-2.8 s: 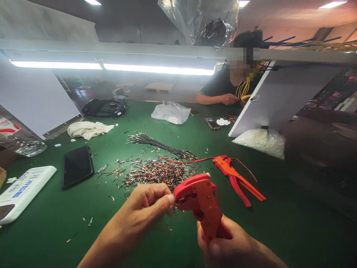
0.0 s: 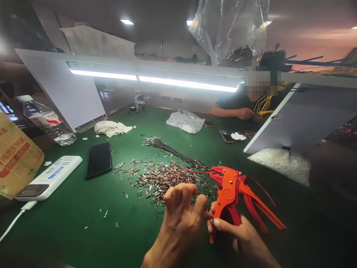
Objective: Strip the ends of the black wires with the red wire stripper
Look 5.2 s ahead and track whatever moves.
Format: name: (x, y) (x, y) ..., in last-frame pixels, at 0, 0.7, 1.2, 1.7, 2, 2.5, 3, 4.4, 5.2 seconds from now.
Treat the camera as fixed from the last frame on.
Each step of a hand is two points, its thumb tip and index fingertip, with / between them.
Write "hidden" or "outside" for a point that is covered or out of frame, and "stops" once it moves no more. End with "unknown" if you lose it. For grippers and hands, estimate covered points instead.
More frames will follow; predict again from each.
red wire stripper: (228, 194) (233, 196) (228, 211) (224, 214) (223, 217) (222, 213) (221, 213) (224, 208) (224, 210)
black wire with blue connector: hidden (206, 200) (184, 164) (190, 170) (187, 170) (187, 172) (186, 172) (185, 178) (182, 172)
left hand: (205, 207)/(205, 205) (211, 190)/(204, 200) (200, 169)/(188, 179) (202, 171)/(187, 188) (199, 170)/(184, 184) (197, 173)/(184, 185) (191, 172)/(183, 184) (190, 176)/(180, 190) (187, 172)/(182, 173)
right hand: (213, 216)/(212, 213) (218, 225)/(213, 218) (206, 249)/(203, 242) (203, 256)/(200, 246) (204, 263)/(200, 252) (207, 258)/(204, 248) (207, 257)/(202, 247) (217, 234)/(219, 246) (221, 244)/(205, 248)

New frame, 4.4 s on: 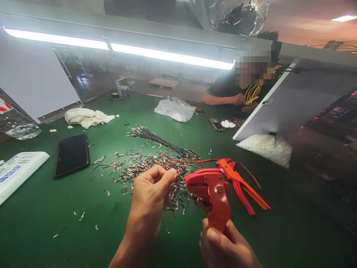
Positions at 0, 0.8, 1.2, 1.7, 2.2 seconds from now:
black wire with blue connector: (172, 171) (169, 165) (176, 167) (182, 174) (180, 175)
left hand: (179, 169)/(167, 186) (174, 165)/(168, 166) (182, 168)/(175, 168) (186, 171)/(181, 175) (187, 171)/(180, 175)
right hand: (207, 229)/(209, 238) (213, 241)/(194, 244) (213, 248)/(194, 248) (208, 253)/(193, 253) (208, 253)/(193, 257)

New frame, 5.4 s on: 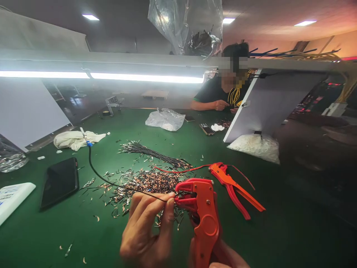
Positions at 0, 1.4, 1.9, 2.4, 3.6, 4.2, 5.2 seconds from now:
red wire stripper: hidden hidden hidden (205, 207) (182, 202) (182, 202) (195, 206)
black wire with blue connector: (118, 185) (115, 186) (71, 183) (79, 206) (144, 192) (142, 182) (112, 238)
left hand: (168, 202)/(175, 200) (156, 195)/(160, 207) (142, 192)/(145, 192) (147, 189)/(147, 186) (176, 191)/(175, 193) (172, 195)/(174, 201) (151, 191)/(157, 186)

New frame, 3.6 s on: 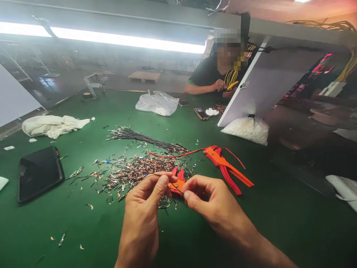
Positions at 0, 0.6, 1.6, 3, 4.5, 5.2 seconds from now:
red wire stripper: (180, 185) (180, 185) (191, 187) (197, 185) (195, 192) (199, 195)
black wire with blue connector: (139, 179) (136, 169) (106, 228) (107, 219) (138, 216) (101, 197)
left hand: (175, 175)/(172, 178) (169, 179)/(172, 185) (147, 177)/(152, 171) (158, 186)/(164, 183) (158, 194)/(163, 199) (153, 200)/(161, 202)
right hand: (184, 196)/(182, 200) (186, 182)/(185, 184) (193, 192)/(198, 192) (200, 220)/(187, 201) (198, 228)/(198, 233) (199, 232)/(197, 225)

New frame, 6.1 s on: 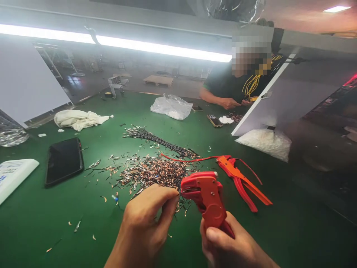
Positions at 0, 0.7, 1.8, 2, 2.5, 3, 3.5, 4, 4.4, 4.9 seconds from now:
red wire stripper: (211, 203) (211, 207) (210, 205) (211, 203) (211, 204) (212, 208) (212, 209) (209, 214) stops
black wire with blue connector: (123, 208) (111, 203) (113, 215) (125, 202) (100, 225) (111, 231) (109, 233) (107, 232) (100, 234) (94, 234)
left hand: (172, 198)/(179, 201) (166, 194)/(174, 198) (169, 200)/(178, 200) (168, 200)/(173, 211) (159, 193)/(159, 211) (165, 193)/(164, 210) (165, 196)/(164, 217) (161, 202)/(164, 219) (157, 210)/(163, 227) (157, 210)/(160, 226)
right hand: (205, 230)/(212, 243) (213, 244)/(207, 258) (211, 241)/(205, 255) (210, 238)/(204, 250) (213, 241)/(204, 253) (216, 249)/(208, 259) (217, 252)/(210, 262) (216, 261)/(210, 257) (212, 258)/(211, 266) (211, 255)/(207, 250)

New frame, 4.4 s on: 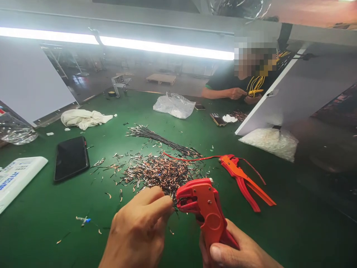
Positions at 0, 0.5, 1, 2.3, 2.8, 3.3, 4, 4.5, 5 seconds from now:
red wire stripper: (210, 214) (211, 215) (207, 217) (218, 199) (235, 186) (216, 200) (215, 206) (214, 208) (212, 211)
black wire with blue connector: (106, 229) (101, 228) (156, 216) hidden (158, 196) (163, 196) (114, 225) (105, 221) (174, 202)
left hand: (160, 208)/(166, 224) (159, 207)/(163, 223) (167, 212)/(168, 220) unknown
right hand: (213, 255)/(212, 263) (212, 253)/(208, 248) (202, 253)/(214, 258) (223, 221)/(227, 254) (239, 223)/(221, 218) (220, 240)/(205, 241) (218, 247)/(210, 259) (217, 245)/(212, 255) (217, 252)/(216, 252)

